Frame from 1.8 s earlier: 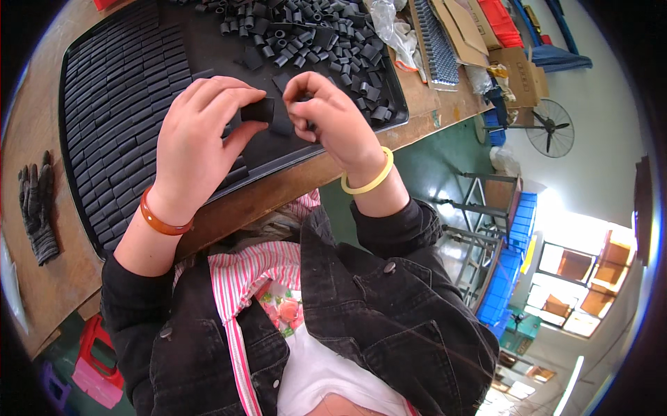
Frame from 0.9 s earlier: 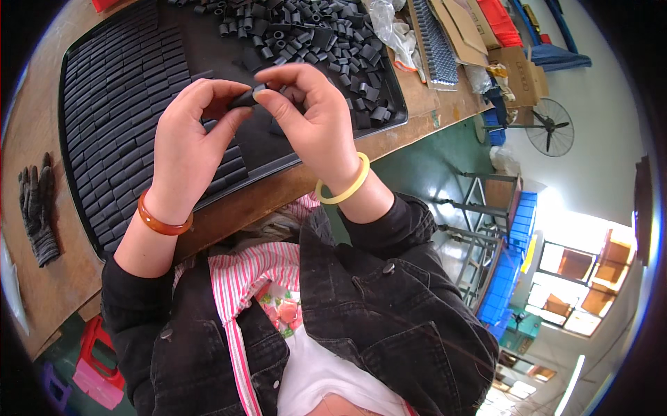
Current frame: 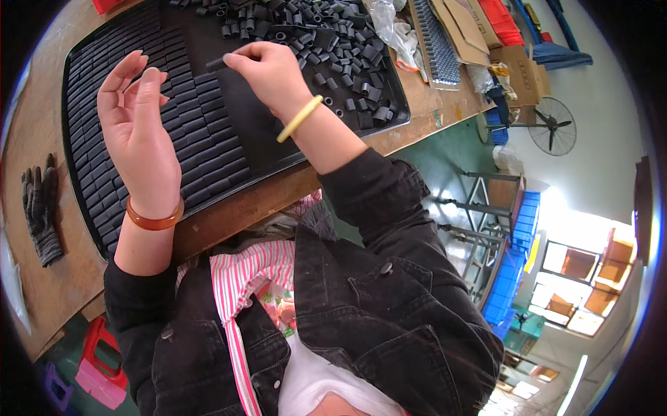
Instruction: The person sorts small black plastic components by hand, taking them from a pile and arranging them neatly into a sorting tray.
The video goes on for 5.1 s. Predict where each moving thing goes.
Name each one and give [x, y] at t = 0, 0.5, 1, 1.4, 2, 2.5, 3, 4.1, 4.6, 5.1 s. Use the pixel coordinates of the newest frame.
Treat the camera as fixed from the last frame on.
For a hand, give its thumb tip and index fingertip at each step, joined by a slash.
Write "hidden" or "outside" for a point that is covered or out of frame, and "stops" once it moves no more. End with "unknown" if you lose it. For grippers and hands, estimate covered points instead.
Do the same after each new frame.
black flat plastic sleeve: [217, 63] [203, 69] stops
black flat plastic sleeve: hidden hidden [276, 107] [251, 101] [244, 93] [244, 93] [258, 69] [201, 62] stops
small dark gray tube: hidden hidden hidden hidden [281, 80] [257, 82] hidden hidden hidden hidden
left hand: [151, 76]/[139, 55] [153, 77]/[151, 54] [219, 89]/[220, 75] [243, 116]/[246, 80] [242, 106]/[245, 85] [244, 106]/[246, 84] [239, 100]/[244, 66] [242, 106]/[252, 82] [246, 111]/[256, 88] [246, 112]/[257, 93]
right hand: [227, 58]/[231, 62] [235, 59]/[250, 56] [270, 111]/[281, 103] [256, 104]/[253, 106] [289, 78]/[272, 72] [257, 91]/[267, 85] [268, 68]/[270, 71] [311, 80]/[334, 71] [313, 89]/[325, 87] [313, 81]/[323, 72]

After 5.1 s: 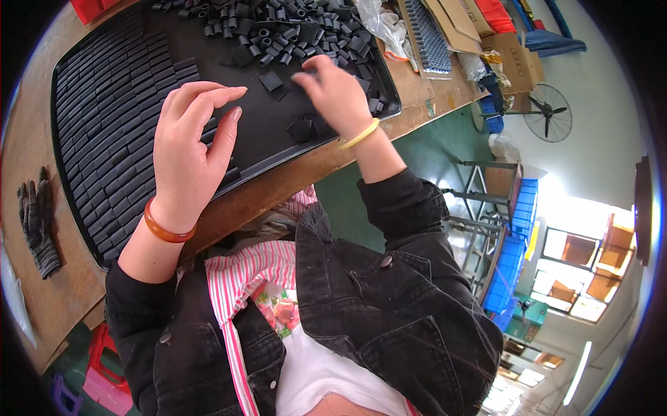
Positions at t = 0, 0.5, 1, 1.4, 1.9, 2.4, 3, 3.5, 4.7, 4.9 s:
black flat plastic sleeve: hidden hidden hidden [248, 120] [242, 112] [241, 112] [230, 105] [182, 54] [178, 58] [178, 58]
left hand: [230, 112]/[239, 92] [236, 115]/[243, 98] [243, 120]/[249, 102] [249, 132]/[251, 97] [241, 123]/[243, 99] [243, 124]/[243, 108] [236, 120]/[232, 89] [236, 114]/[231, 82] [247, 131]/[254, 103] [245, 123]/[244, 99]
right hand: [300, 76]/[310, 67] [336, 71]/[324, 85] [297, 110]/[305, 107] [257, 111]/[257, 118] [274, 99]/[260, 106] [257, 107]/[257, 97] [253, 107]/[259, 101] [197, 46]/[205, 43] [259, 120]/[261, 111] [272, 92]/[265, 89]

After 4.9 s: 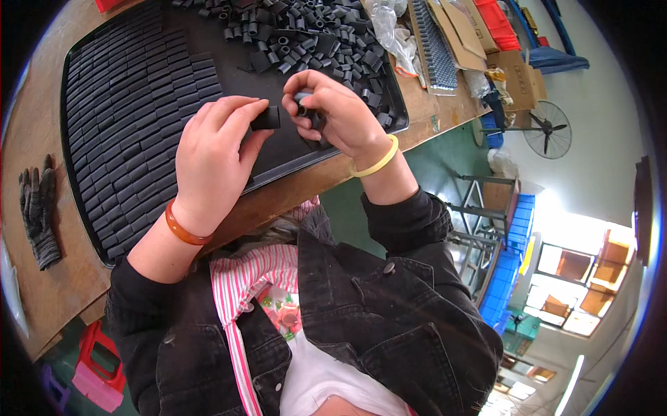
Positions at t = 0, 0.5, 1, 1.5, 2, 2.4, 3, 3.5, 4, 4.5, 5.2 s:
black flat plastic sleeve: [265, 118] [260, 116] [254, 116] [250, 115] [207, 42] [203, 45] [198, 50] stops
small dark gray tube: [302, 99] [282, 102] [267, 109] hidden hidden hidden hidden hidden hidden hidden hidden
small dark gray tube: hidden hidden hidden hidden hidden hidden hidden hidden hidden [287, 100] [262, 99]
left hand: [262, 129]/[263, 105] [256, 127]/[257, 110] [257, 126]/[254, 108] [256, 128]/[254, 105] [264, 121]/[253, 82] [259, 121]/[247, 86] [255, 119]/[251, 87] [252, 122]/[258, 103] [247, 121]/[246, 90] [250, 119]/[248, 105] [251, 122]/[247, 102]
right hand: [290, 101]/[283, 97] [281, 96]/[279, 100] [265, 112]/[274, 109] [265, 118]/[269, 112] [218, 37]/[225, 40] [199, 50]/[207, 42] [257, 68]/[264, 53] [293, 52]/[304, 57] [269, 104]/[276, 104] [287, 91]/[281, 92] [263, 109]/[271, 89]

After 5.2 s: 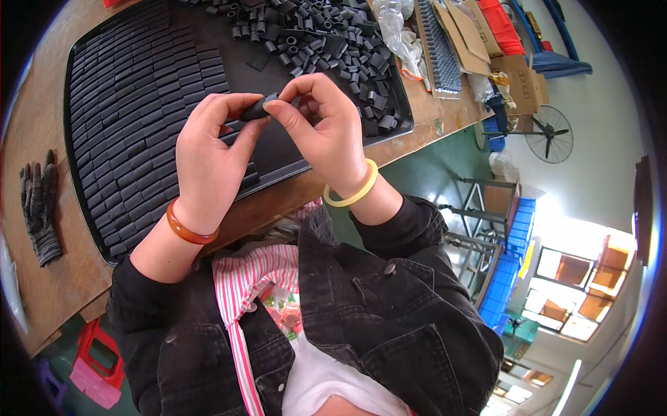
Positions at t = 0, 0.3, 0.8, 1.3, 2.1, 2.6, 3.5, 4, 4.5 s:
black flat plastic sleeve: [257, 108] [253, 107] [216, 36] hidden hidden hidden hidden hidden hidden
black flat plastic sleeve: [258, 60] [258, 60] [258, 60] [258, 60] [258, 77] [277, 115] [283, 120] stops
left hand: [259, 122]/[255, 102] [255, 120]/[253, 98] [259, 117]/[246, 76] [254, 116]/[250, 82] [252, 117]/[255, 96] [255, 129]/[261, 100] [267, 136]/[266, 109] [266, 138]/[268, 112] [269, 137]/[272, 118]
right hand: [271, 109]/[280, 89] [264, 116]/[274, 107] [223, 30]/[232, 30] [242, 26]/[255, 20] [257, 76]/[268, 69] [266, 118]/[274, 108] [288, 113]/[282, 122] [278, 128]/[285, 130] [307, 110]/[290, 109]

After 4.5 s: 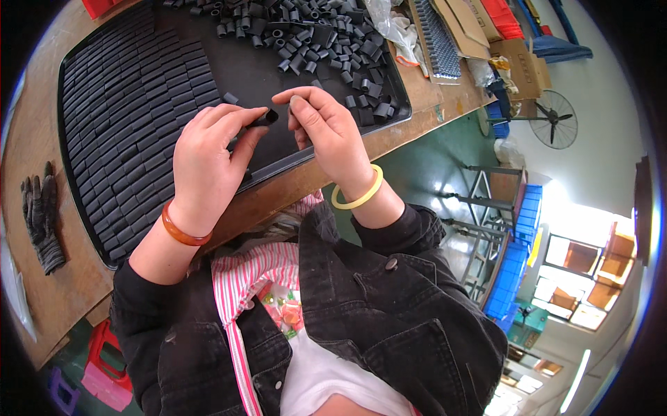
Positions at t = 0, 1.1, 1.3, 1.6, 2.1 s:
black flat plastic sleeve: [262, 119] [274, 131] [260, 166] stops
left hand: [258, 132]/[259, 113] [245, 111]/[238, 83] [237, 107]/[231, 83] [238, 109]/[235, 84] [237, 111]/[235, 88]
right hand: [295, 103]/[279, 102] [288, 130]/[292, 128] [272, 161]/[277, 157] [301, 120]/[313, 120] [318, 122]/[328, 105]

